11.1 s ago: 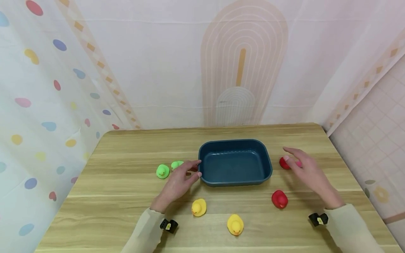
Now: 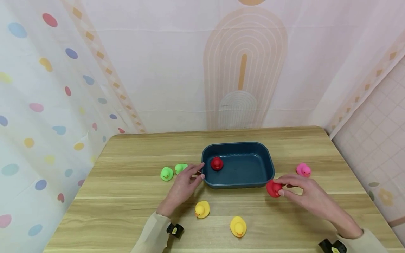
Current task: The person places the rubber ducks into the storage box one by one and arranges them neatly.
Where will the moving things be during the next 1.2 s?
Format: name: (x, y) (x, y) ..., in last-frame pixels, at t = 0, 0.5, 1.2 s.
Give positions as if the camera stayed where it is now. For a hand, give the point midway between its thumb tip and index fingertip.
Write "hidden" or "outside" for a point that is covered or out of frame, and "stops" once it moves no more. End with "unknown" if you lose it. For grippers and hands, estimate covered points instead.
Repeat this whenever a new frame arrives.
red rubber duck: (274, 188) (265, 181) (252, 173)
right hand: (266, 186) (258, 179) (244, 171)

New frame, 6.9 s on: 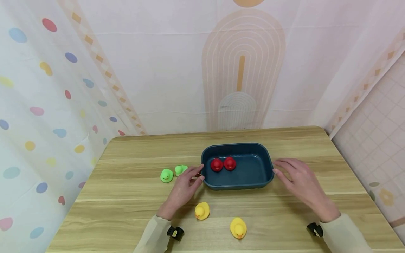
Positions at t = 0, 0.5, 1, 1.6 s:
right hand: (263, 165) (278, 164) (285, 163) (291, 163)

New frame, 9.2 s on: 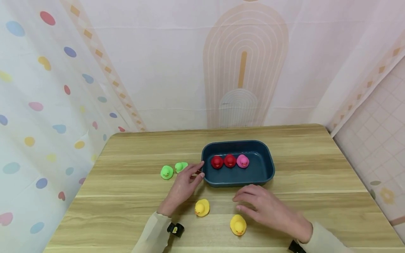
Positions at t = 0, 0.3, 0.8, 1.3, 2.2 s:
yellow rubber duck: (238, 225) (238, 225) (238, 226) (238, 226) (236, 216)
right hand: (225, 204) (224, 213) (223, 224) (225, 228) (224, 218)

